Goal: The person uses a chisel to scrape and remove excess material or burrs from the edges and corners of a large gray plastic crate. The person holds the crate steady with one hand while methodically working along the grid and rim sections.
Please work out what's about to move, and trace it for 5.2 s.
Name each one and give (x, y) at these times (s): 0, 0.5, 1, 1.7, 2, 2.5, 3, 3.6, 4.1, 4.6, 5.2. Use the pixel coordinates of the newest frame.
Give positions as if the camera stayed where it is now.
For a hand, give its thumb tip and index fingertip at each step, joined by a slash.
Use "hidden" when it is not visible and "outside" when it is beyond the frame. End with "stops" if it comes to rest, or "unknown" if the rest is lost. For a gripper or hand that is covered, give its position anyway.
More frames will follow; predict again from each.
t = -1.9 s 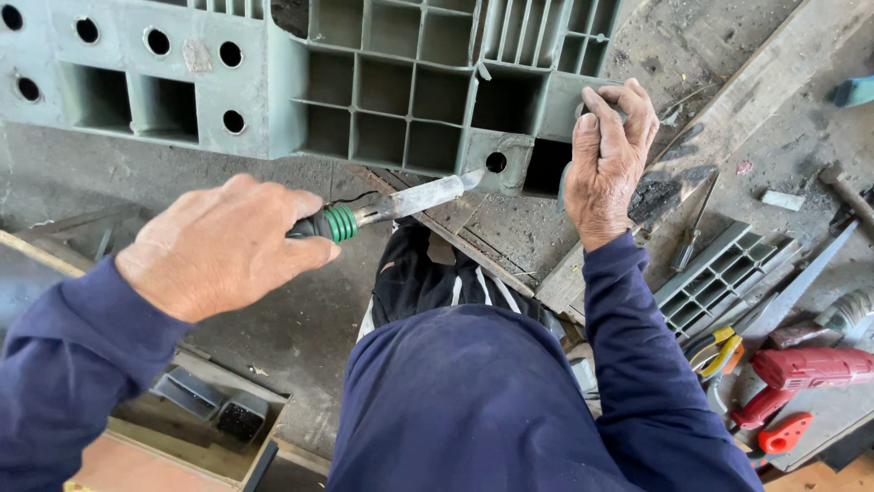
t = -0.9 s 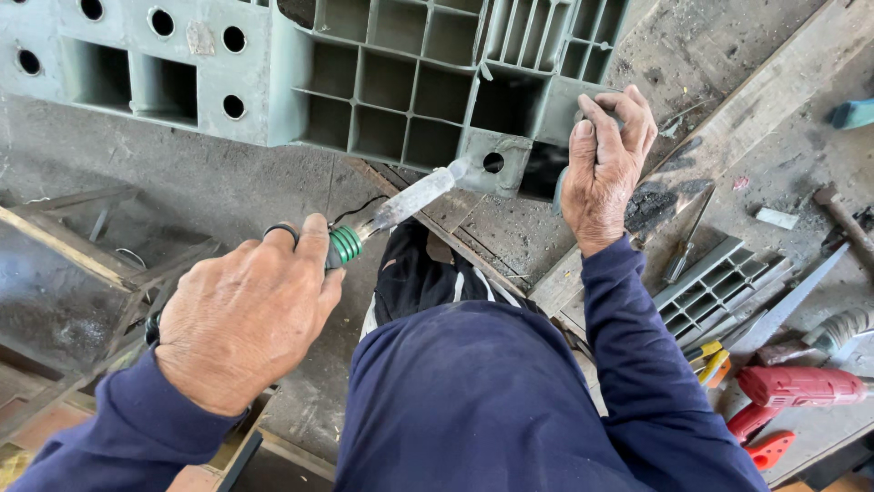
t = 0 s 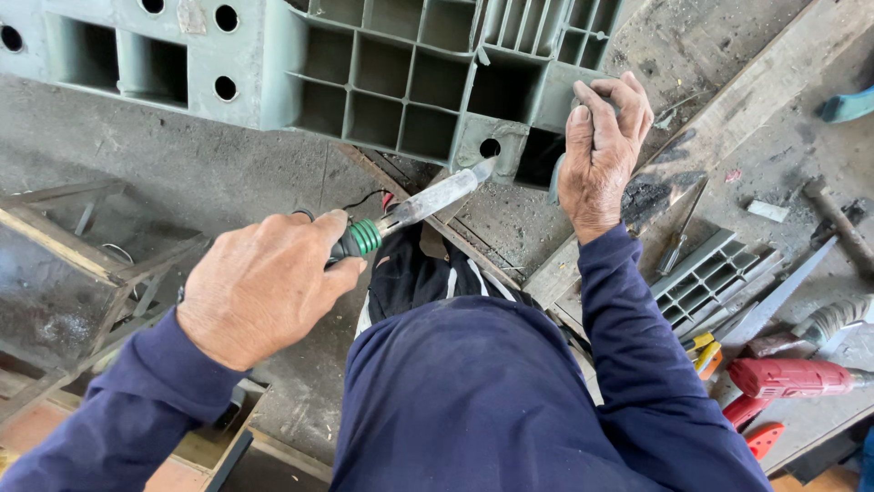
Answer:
green-handled soldering iron with chisel tip: (378, 228) (390, 237) (389, 236) (387, 236) (388, 238) (379, 226) (384, 207) (387, 208) (389, 210) (391, 212) (376, 212)
left hand: (359, 265)/(335, 225) (369, 278)/(345, 219) (366, 276)/(346, 219) (366, 273)/(347, 217) (368, 276)/(345, 223) (350, 259)/(337, 205) (348, 240)/(339, 182) (351, 239)/(333, 195) (354, 239)/(339, 194) (356, 244)/(342, 196) (340, 245)/(325, 200)

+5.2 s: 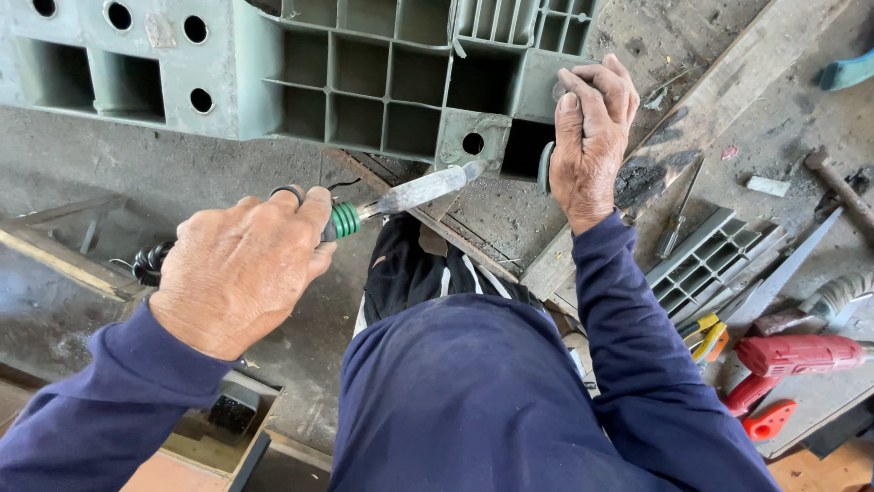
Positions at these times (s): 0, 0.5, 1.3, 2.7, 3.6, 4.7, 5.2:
green-handled soldering iron with chisel tip: (361, 215) (445, 213) (500, 310) (495, 292) (499, 280) (497, 280) (517, 278)
left hand: (327, 250)/(307, 206) (440, 272)/(404, 207) (484, 106)/(434, 41) (485, 137)/(439, 64) (445, 62)/outside unknown
right hand: (566, 99)/(561, 82) (573, 251)/(556, 219) (473, 333)/(483, 328) (514, 312)/(485, 327) (522, 291)/(482, 312) (511, 292)/(486, 317) (541, 293)/(501, 303)

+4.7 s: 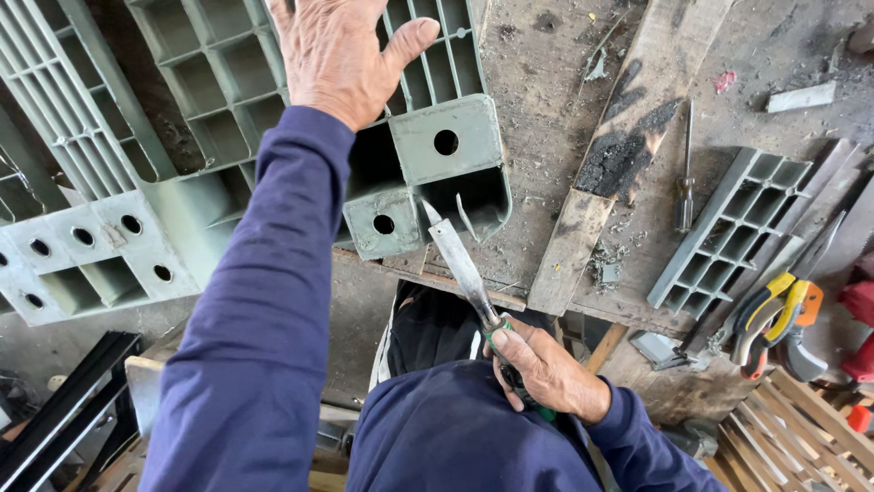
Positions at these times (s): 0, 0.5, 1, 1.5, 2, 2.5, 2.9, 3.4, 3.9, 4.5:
green-handled soldering iron with chisel tip: (489, 317) (501, 315) (501, 318) (496, 323) (495, 321) (501, 320) (500, 324) (496, 322) (502, 331) (510, 325)
right hand: (501, 330)/(492, 356) (526, 328)/(497, 342) (523, 330)/(496, 359) (509, 339)/(493, 365) (509, 334)/(492, 363) (522, 326)/(497, 363) (516, 331)/(497, 367) (512, 336)/(495, 365) (522, 343)/(499, 377) (516, 362)/(498, 340)

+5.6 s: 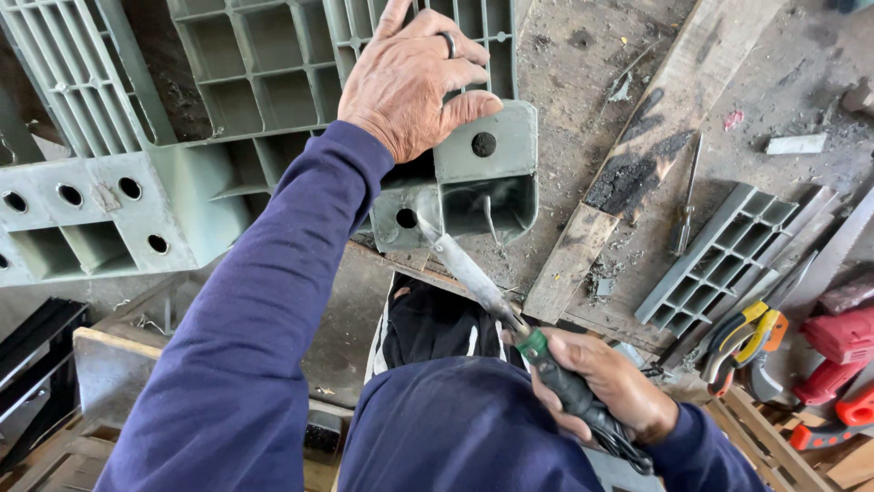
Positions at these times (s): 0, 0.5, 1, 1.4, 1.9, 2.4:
green-handled soldering iron with chisel tip: (520, 329) (548, 315) (583, 296) (579, 298) (569, 297) (562, 302)
left hand: (517, 103)/(488, 74) (504, 112)/(486, 96) (509, 116)/(491, 102) (516, 113)/(489, 103) (516, 117)/(489, 100) (510, 111)/(483, 91)
right hand: (558, 336)/(506, 344) (581, 307)/(568, 370) (632, 297)/(668, 372) (634, 287)/(637, 361) (617, 287)/(570, 339) (605, 293)/(551, 337)

